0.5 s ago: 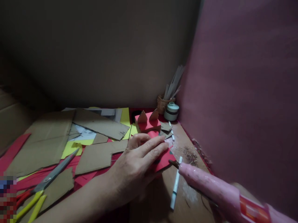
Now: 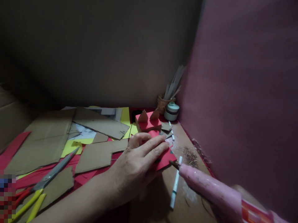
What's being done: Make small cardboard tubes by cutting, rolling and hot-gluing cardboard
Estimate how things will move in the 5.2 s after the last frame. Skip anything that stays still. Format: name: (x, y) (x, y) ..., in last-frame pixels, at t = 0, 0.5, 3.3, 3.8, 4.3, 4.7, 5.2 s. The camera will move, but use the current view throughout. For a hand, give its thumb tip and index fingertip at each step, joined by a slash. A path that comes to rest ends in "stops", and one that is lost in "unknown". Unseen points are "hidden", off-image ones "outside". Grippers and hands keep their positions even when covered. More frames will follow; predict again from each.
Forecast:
pink hot glue gun: (243, 208) (244, 207) hidden (246, 211) (224, 186) (198, 169) (204, 182)
red cardboard animal figure: (154, 138) (154, 137) (155, 137) (155, 138) (155, 135) (158, 142) (157, 146)
left hand: (162, 164)/(170, 145) (162, 164)/(170, 145) (162, 165)/(170, 145) (162, 164)/(170, 145) (163, 165)/(172, 145) (147, 163)/(162, 144) (112, 182)/(110, 185)
right hand: (206, 193)/(188, 169) (196, 188)/(185, 166) unknown

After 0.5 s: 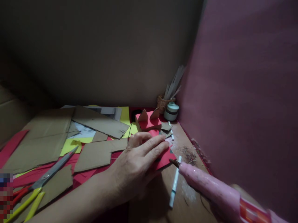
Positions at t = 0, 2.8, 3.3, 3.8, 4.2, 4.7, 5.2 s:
pink hot glue gun: (242, 206) hidden (244, 209) (223, 185) (197, 168) (203, 181) (213, 202)
red cardboard animal figure: (154, 136) (154, 137) (154, 137) (155, 135) (157, 142) (157, 145) (157, 145)
black yarn tassel: hidden hidden hidden hidden hidden (111, 192) (117, 184)
left hand: (162, 163)/(170, 144) (162, 165)/(170, 144) (162, 164)/(170, 144) (162, 165)/(171, 145) (146, 162)/(162, 144) (111, 181)/(109, 184) (114, 182)/(113, 188)

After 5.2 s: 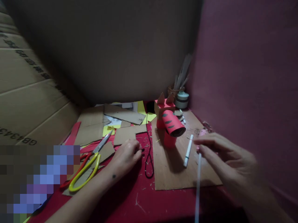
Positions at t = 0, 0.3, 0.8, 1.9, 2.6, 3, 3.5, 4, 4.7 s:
red cardboard animal figure: (169, 121) (169, 121) (163, 122) (161, 124) (161, 123) (162, 122) stops
black yarn tassel: (142, 152) (151, 150) (151, 136) (137, 137) hidden hidden hidden hidden (138, 138)
left hand: (140, 150)/(140, 154) (154, 140)/(152, 145) (155, 132)/(154, 130) (138, 140)/(137, 135) (137, 138)/(139, 136) (140, 131)/(145, 131) (140, 133)/(146, 132) (139, 139)/(148, 132) (131, 135)/(138, 129)
right hand: (198, 147)/(194, 143) (186, 134)/(183, 123) (170, 144)/(162, 126) (158, 137)/(148, 127) (154, 131)/(148, 124) (153, 131)/(147, 123) stops

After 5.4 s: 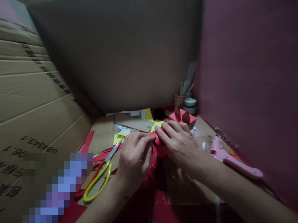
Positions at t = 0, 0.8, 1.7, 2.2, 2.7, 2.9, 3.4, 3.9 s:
black yarn tassel: (154, 143) (151, 145) (151, 143) (151, 143) (151, 143) (152, 143) (148, 144) (151, 146)
left hand: (150, 144)/(156, 140) (146, 140)/(148, 133) (147, 139)/(151, 137) (141, 138)/(143, 133) (150, 140)/(152, 138) (150, 140)/(151, 139) (147, 134)/(146, 145) (153, 135)/(144, 145)
right hand: (163, 140)/(157, 129) (162, 140)/(156, 129) (162, 140)/(156, 129) (163, 139)/(155, 125) (159, 140)/(154, 133) (157, 141)/(153, 136) (156, 140)/(154, 136) (158, 141)/(154, 132)

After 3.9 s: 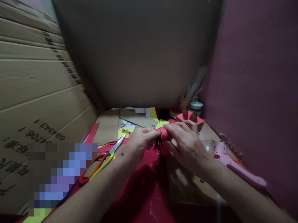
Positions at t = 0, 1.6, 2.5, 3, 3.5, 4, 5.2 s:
red cardboard animal figure: (176, 128) (176, 127) (176, 129) (182, 125) (177, 126) (175, 125) (170, 97)
black yarn tassel: (158, 142) (154, 133) (155, 119) hidden hidden hidden hidden
corrugated cardboard strips: hidden hidden (192, 123) (192, 123) (192, 123) (192, 123) (182, 117)
right hand: (166, 138)/(163, 129) (204, 114)/(197, 117) (180, 153)/(176, 142) (177, 143)/(175, 134) (175, 147)/(173, 134) (177, 147)/(171, 139) (182, 124)/(185, 119)

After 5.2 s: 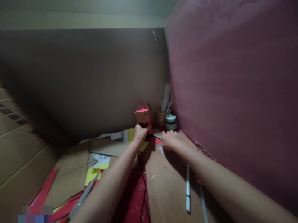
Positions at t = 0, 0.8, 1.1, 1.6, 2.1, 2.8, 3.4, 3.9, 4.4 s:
red cardboard animal figure: (143, 117) (144, 116) (152, 116) (154, 117) (156, 120) stops
long black yarn strand: (144, 189) (144, 189) (144, 189) (144, 189) (144, 189) (144, 189) (141, 192) (143, 136) (144, 140)
corrugated cardboard strips: (159, 135) (166, 125) (181, 131) (187, 133) (178, 135) (130, 139) (103, 171) (107, 172) (112, 167)
left hand: (146, 123)/(144, 122) (149, 123)/(146, 122) (155, 124)/(152, 122) (158, 126)/(154, 124) (157, 129)/(155, 127) (117, 150)/(118, 155) (112, 169)/(110, 170) (114, 174)/(113, 174) (115, 173)/(116, 174)
right hand: (161, 142)/(164, 135) (172, 131)/(172, 131) (193, 140)/(186, 134) (198, 144)/(191, 134) (191, 146)/(185, 135) (136, 155)/(135, 144) (148, 202)/(141, 207) (143, 125)/(142, 125) (134, 135)/(137, 133)

